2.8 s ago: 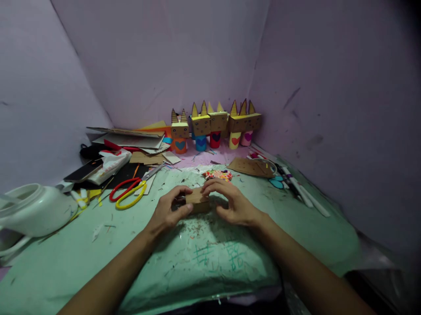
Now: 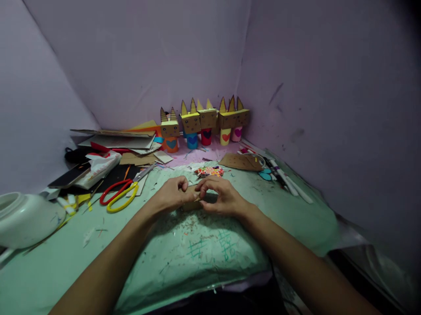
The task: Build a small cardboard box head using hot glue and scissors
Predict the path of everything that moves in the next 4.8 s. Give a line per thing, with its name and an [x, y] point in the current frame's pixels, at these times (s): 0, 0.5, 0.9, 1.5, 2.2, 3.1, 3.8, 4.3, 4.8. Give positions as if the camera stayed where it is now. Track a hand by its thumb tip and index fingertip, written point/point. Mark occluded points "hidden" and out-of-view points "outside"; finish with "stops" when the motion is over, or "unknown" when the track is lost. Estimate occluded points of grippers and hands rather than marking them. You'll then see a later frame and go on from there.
left hand: [197, 196]/[183, 191] [199, 196]/[182, 189] [198, 198]/[185, 187] [190, 197]/[184, 193] [185, 205]/[184, 184] [194, 209]/[191, 182] [189, 202]/[184, 179] [191, 197]/[184, 180] [198, 212]/[196, 181]
right hand: [203, 201]/[203, 201] [203, 201]/[206, 199] [204, 201]/[206, 198] [203, 202]/[203, 201] [194, 212]/[199, 164] [196, 206]/[200, 165] [193, 207]/[184, 178] [192, 206]/[185, 179] [194, 206]/[197, 167]

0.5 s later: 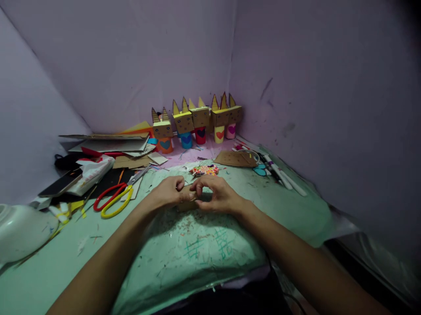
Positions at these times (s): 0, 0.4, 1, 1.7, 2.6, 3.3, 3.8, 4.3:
left hand: [194, 196]/[177, 190] [193, 198]/[179, 188] [185, 197]/[178, 193] [180, 206]/[178, 185] [188, 210]/[185, 183] [184, 203]/[178, 180] [184, 198]/[178, 181] [193, 212]/[190, 182]
right hand: [198, 201]/[200, 198] [199, 201]/[201, 198] [198, 201]/[198, 201] [188, 213]/[192, 164] [191, 206]/[193, 165] [188, 208]/[175, 180] [187, 207]/[176, 180] [189, 207]/[189, 167]

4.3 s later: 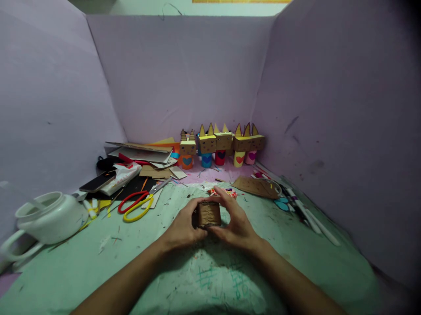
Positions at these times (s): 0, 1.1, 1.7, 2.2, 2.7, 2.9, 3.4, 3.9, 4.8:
small brown cardboard box: [209, 214] [207, 210] [205, 206] [205, 208] [206, 209] [206, 207] [213, 209] stops
left hand: [211, 234]/[211, 202] [206, 216]/[207, 203] [209, 213]/[203, 197] [208, 222]/[202, 199] [208, 220]/[204, 200] [206, 219]/[202, 196] [207, 227]/[207, 194] [210, 226]/[205, 199] [209, 230]/[205, 200]
right hand: [208, 227]/[215, 188] [206, 218]/[208, 196] [209, 212]/[216, 192] [208, 221]/[209, 196] [208, 222]/[212, 198] [208, 221]/[211, 194] [212, 220]/[213, 194] [213, 223]/[215, 185] [209, 227]/[215, 187]

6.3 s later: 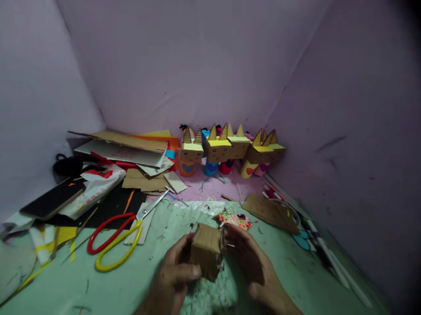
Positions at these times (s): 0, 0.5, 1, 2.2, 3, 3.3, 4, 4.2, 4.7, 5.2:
small brown cardboard box: [208, 250] [247, 268] [228, 289] [248, 236] [256, 238] [251, 241] [251, 244] [250, 243] [248, 246] [250, 247]
scissors with red and yellow handles: [128, 232] [128, 232] [131, 237] [140, 222] [192, 248] [193, 250] [193, 253] [194, 253] [196, 256] [192, 259]
left hand: [199, 273]/[205, 237] [226, 289]/[231, 276] [126, 223]/[128, 213] [162, 216]/[156, 219] [184, 263]/[204, 230] [184, 266]/[207, 230] [188, 255]/[206, 243] [189, 255]/[207, 244] [194, 256]/[207, 248] [183, 266]/[205, 257]
right hand: [251, 291]/[227, 229] [258, 295]/[233, 247] outside/[219, 238] [255, 241]/[242, 220] [252, 259]/[252, 223] [247, 266]/[246, 228] [244, 267]/[244, 232] [241, 263]/[243, 230] [240, 274]/[243, 234] [241, 270]/[245, 234]

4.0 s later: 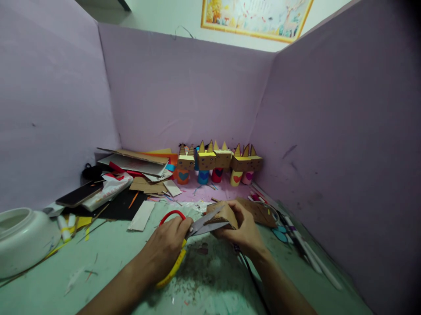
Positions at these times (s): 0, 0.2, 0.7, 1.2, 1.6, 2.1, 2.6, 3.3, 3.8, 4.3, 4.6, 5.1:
small brown cardboard box: [222, 216] [222, 217] [220, 218] [222, 218] [223, 219] [223, 218] [219, 214] [196, 233] [194, 225] [195, 224] [195, 224] [207, 220]
scissors with red and yellow handles: [182, 236] [183, 236] [183, 235] [181, 237] [181, 234] [177, 234] [169, 227] [182, 230] [177, 227] [178, 231] stops
left hand: [178, 234]/[192, 225] [178, 233]/[193, 225] [181, 230]/[192, 226] [173, 238]/[190, 231] [180, 228]/[191, 224] [172, 233]/[185, 230] [174, 221]/[175, 224] [198, 241]/[187, 220] [193, 234]/[181, 217] [196, 234]/[182, 219] [193, 235]/[178, 219] [195, 232]/[182, 222]
right hand: [215, 230]/[218, 209] [214, 229]/[218, 209] [213, 236]/[218, 212] [214, 234]/[219, 212] [214, 233]/[219, 212] [212, 234]/[217, 213] [211, 226]/[225, 191] [193, 247]/[208, 205] [241, 202]/[239, 219] [223, 207]/[219, 208] [221, 212]/[223, 220] [205, 237]/[211, 204]

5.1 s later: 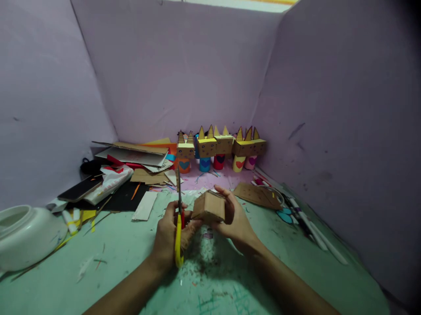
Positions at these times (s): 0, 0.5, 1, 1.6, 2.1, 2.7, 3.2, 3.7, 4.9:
small brown cardboard box: [210, 207] [215, 207] [218, 211] [205, 212] [211, 211] [188, 218] stops
scissors with red and yellow handles: [180, 220] [183, 221] [180, 215] [175, 211] [178, 213] [174, 204] [180, 209] [172, 203] [146, 194]
left hand: [199, 219]/[184, 210] [196, 222]/[189, 212] [192, 212]/[187, 204] [196, 212]/[184, 204] [199, 216]/[184, 203] [170, 214]/[174, 194] [179, 213]/[182, 199] [166, 209]/[172, 192] [144, 204]/[148, 184]
right hand: [209, 224]/[213, 191] [213, 222]/[215, 194] [215, 224]/[217, 200] [209, 231]/[210, 188] [211, 214]/[208, 197] [209, 211]/[208, 198] [210, 193]/[213, 198] [223, 185]/[227, 190] [153, 272]/[147, 251]

